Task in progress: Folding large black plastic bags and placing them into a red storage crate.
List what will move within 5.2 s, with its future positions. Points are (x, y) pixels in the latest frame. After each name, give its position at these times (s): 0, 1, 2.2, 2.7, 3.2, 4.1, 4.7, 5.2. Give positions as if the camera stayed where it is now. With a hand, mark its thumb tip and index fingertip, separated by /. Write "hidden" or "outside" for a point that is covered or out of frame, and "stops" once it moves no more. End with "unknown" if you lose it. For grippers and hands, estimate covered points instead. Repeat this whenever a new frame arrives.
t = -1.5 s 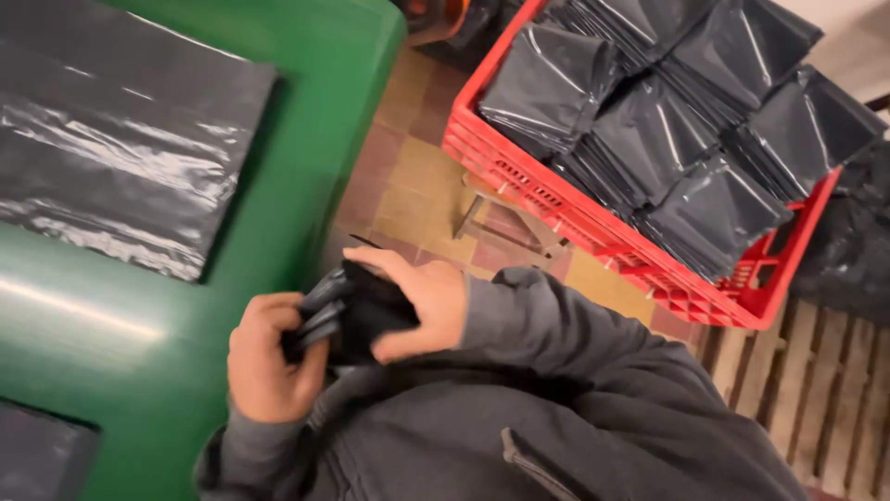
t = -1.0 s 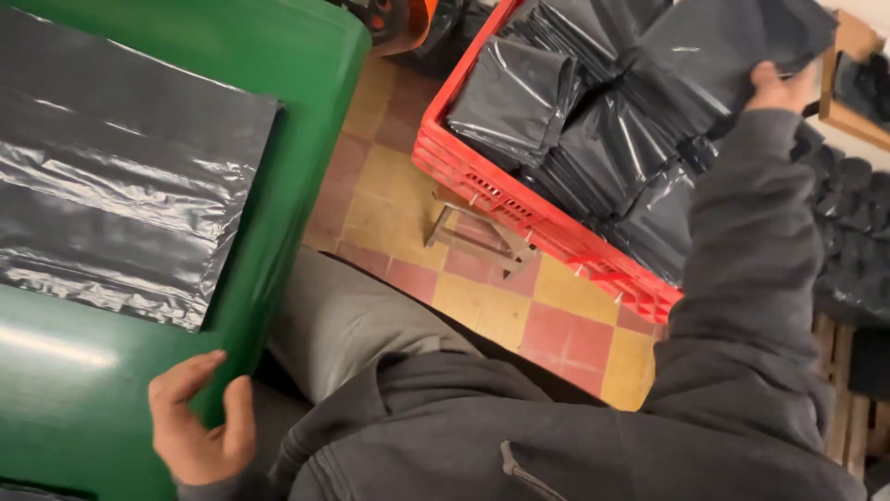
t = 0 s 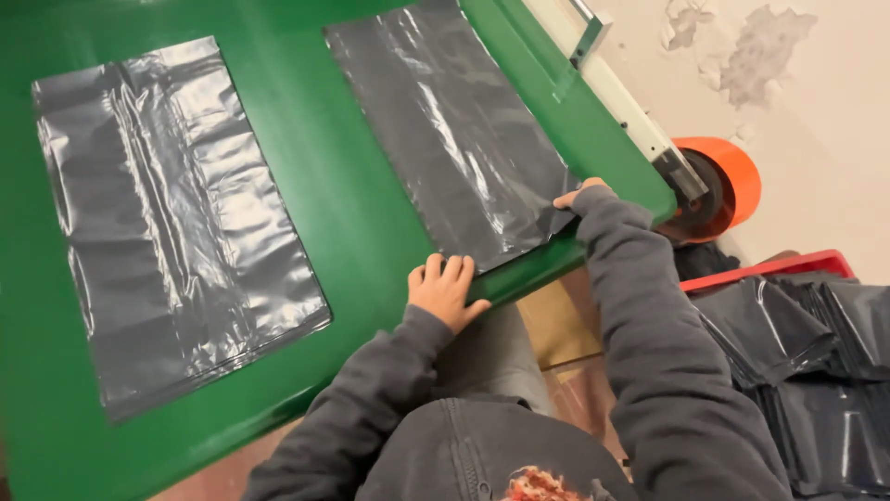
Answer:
black plastic bag: (448, 136) (423, 207) (408, 219) (415, 234) (474, 220) stops
black plastic bag: (178, 223) (178, 223) (178, 223) (178, 223) (178, 223) (179, 219) (280, 257) (283, 193)
left hand: (487, 305)/(469, 259) (310, 183)/(311, 196) (285, 202)/(336, 200) (374, 305)/(372, 296) (431, 198)/(429, 210) (280, 374)/(227, 334) (212, 483)/(202, 466) (114, 215)/(124, 220)
right hand: (557, 201)/(587, 188) (494, 147)/(511, 142) (493, 223)/(484, 218) (477, 265)/(457, 237) (504, 235)/(488, 228) (288, 312)/(267, 279) (369, 356)/(349, 351) (274, 122)/(275, 104)

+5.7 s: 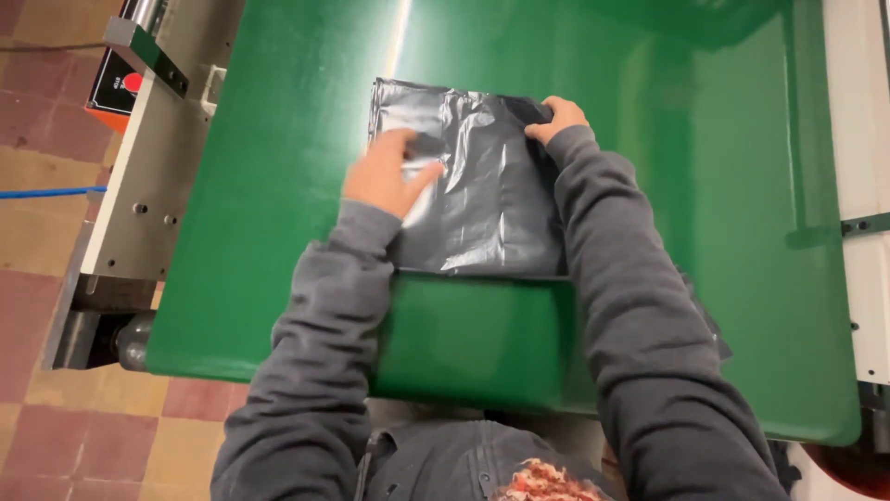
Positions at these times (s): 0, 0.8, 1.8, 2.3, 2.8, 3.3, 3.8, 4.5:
black plastic bag: (706, 323) (706, 323) (706, 323) (699, 363) (748, 491) outside outside hidden
black plastic bag: (470, 184) (452, 236) (551, 302) (699, 338) (722, 461) outside outside hidden
black plastic bag: hidden hidden hidden hidden hidden hidden (864, 358) (767, 277)
left hand: (426, 165)/(404, 141) (396, 295)/(401, 266) (544, 311)/(524, 297) (701, 321)/(670, 297) (774, 478)/(791, 463) (744, 472)/(771, 460) (739, 455)/(754, 450) (679, 446)/(708, 400)
right hand: (527, 130)/(543, 109) (503, 285)/(493, 265) (571, 342)/(603, 322) (749, 367)/(813, 365) (775, 488)/(797, 462) outside outside (803, 376)/(872, 385)

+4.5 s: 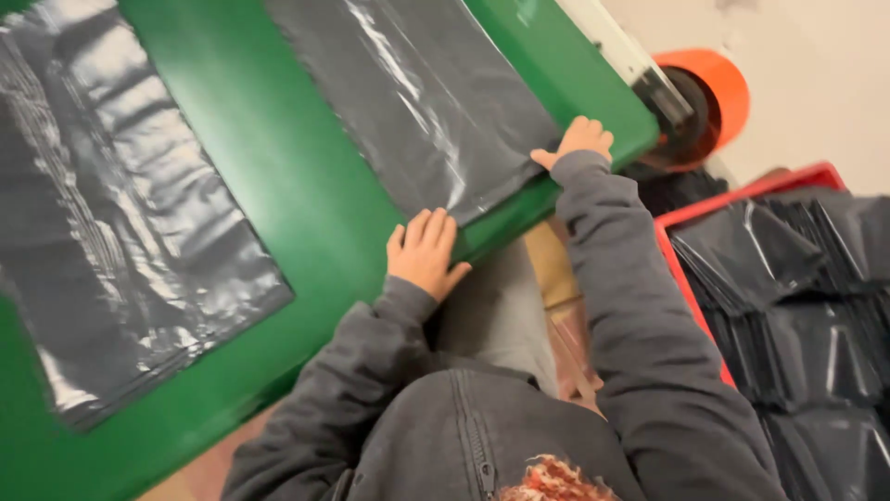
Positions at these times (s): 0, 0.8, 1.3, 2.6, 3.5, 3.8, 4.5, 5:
black plastic bag: (410, 90) (403, 166) (383, 172) (374, 183) (442, 174) (443, 176) (414, 211) (414, 211)
black plastic bag: (111, 209) (111, 209) (111, 209) (111, 209) (111, 209) (111, 209) (46, 279) (132, 306)
left hand: (464, 266)/(447, 216) (389, 325)/(387, 310) (265, 160)/(275, 159) (230, 175)/(291, 170) (402, 164)/(388, 173) (398, 158)/(375, 170) (240, 366)/(186, 345) outside/(175, 475)
right hand: (535, 146)/(576, 116) (588, 213)/(571, 205) (462, 87)/(491, 89) (460, 195)/(449, 190) (471, 189)/(456, 175) (497, 199)/(493, 188) (239, 311)/(207, 286) (315, 370)/(298, 364)

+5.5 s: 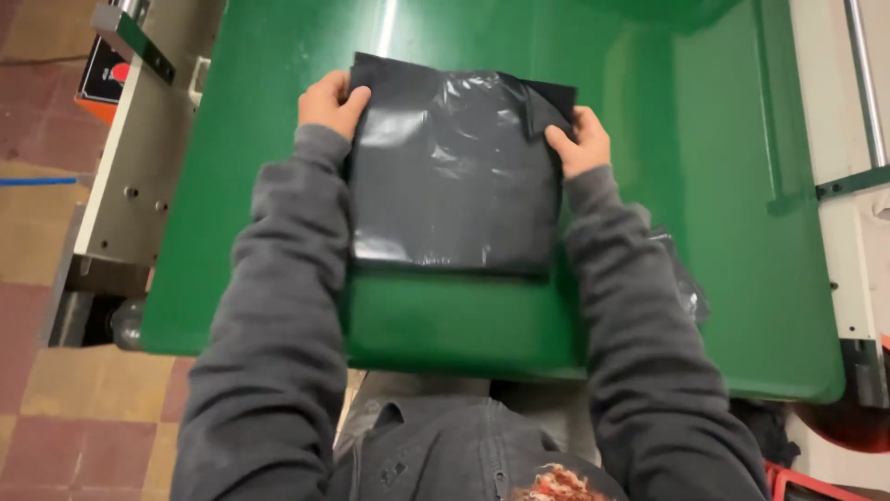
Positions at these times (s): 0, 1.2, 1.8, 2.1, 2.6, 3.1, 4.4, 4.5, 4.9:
black plastic bag: (676, 278) (676, 278) (676, 278) (676, 278) (690, 288) (741, 341) hidden hidden hidden
black plastic bag: (456, 170) (440, 207) (486, 239) (494, 241) (682, 272) (683, 306) hidden hidden hidden
left hand: (365, 93)/(354, 95) (380, 244)/(357, 191) (458, 211)/(450, 233) (487, 227)/(466, 215) (681, 244)/(651, 221) (717, 314)/(714, 298) (729, 474)/(744, 458) (713, 470)/(728, 448) (680, 424)/(718, 389)
right hand: (549, 132)/(557, 110) (521, 238)/(515, 225) (506, 275)/(498, 264) (507, 272)/(510, 264) (723, 285)/(789, 279) (752, 327)/(790, 294) outside outside outside

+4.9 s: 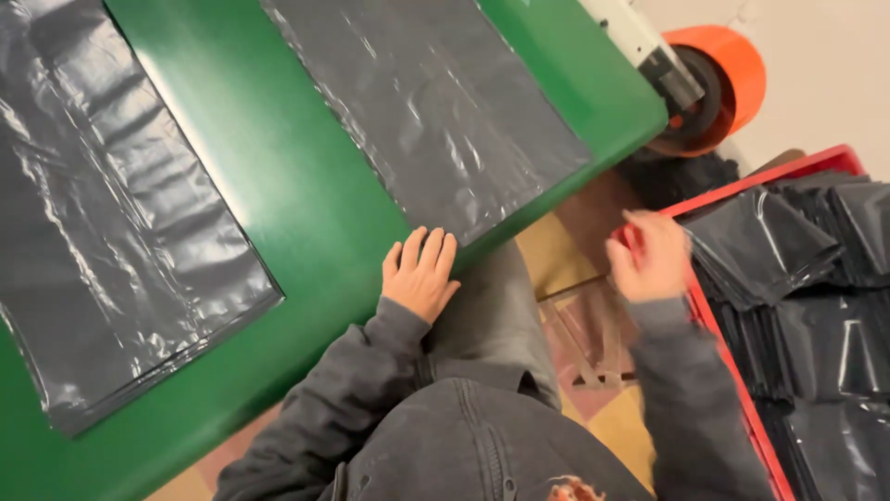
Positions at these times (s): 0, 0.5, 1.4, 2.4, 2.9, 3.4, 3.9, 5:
black plastic bag: (424, 97) (384, 95) (344, 177) (331, 149) (356, 204) (383, 226) (423, 195) (396, 224)
black plastic bag: (104, 209) (104, 209) (104, 209) (104, 209) (104, 209) (104, 209) (104, 209) (132, 228)
left hand: (455, 282)/(451, 234) (468, 277)/(433, 236) (221, 160)/(229, 167) (203, 144)/(281, 136) (271, 207)/(246, 186) (372, 262)/(373, 264) (380, 189)/(366, 194) (183, 384)/(164, 368)
right hand: (622, 241)/(641, 216) (536, 150)/(561, 131) (448, 110)/(467, 115) (402, 88)/(397, 71) (449, 215)/(435, 209) (399, 292)/(373, 280) (459, 218)/(450, 198) (210, 346)/(161, 329)

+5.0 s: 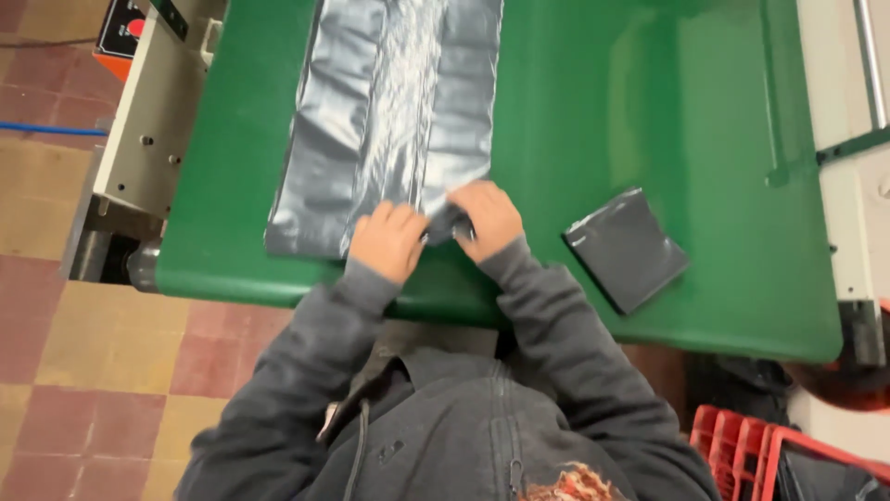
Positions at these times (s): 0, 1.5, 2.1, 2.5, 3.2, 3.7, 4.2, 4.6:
black plastic bag: (626, 252) (626, 252) (626, 252) (626, 252) (626, 252) (656, 250) (749, 334) outside
black plastic bag: (396, 111) (455, 106) (440, 141) (460, 196) (489, 188) (657, 240) (740, 321) outside
left hand: (417, 241)/(422, 220) (401, 65)/(418, 76) (379, 175)/(373, 136) (435, 185)/(439, 203) (481, 174)/(464, 162) (658, 220)/(631, 195) (756, 321)/(770, 300) (654, 318)/(647, 305)
right hand: (458, 230)/(454, 193) (521, 56)/(527, 41) (489, 188)/(479, 163) (459, 255)/(452, 244) (511, 221)/(521, 209) (692, 257)/(751, 242) (822, 363)/(854, 348) outside

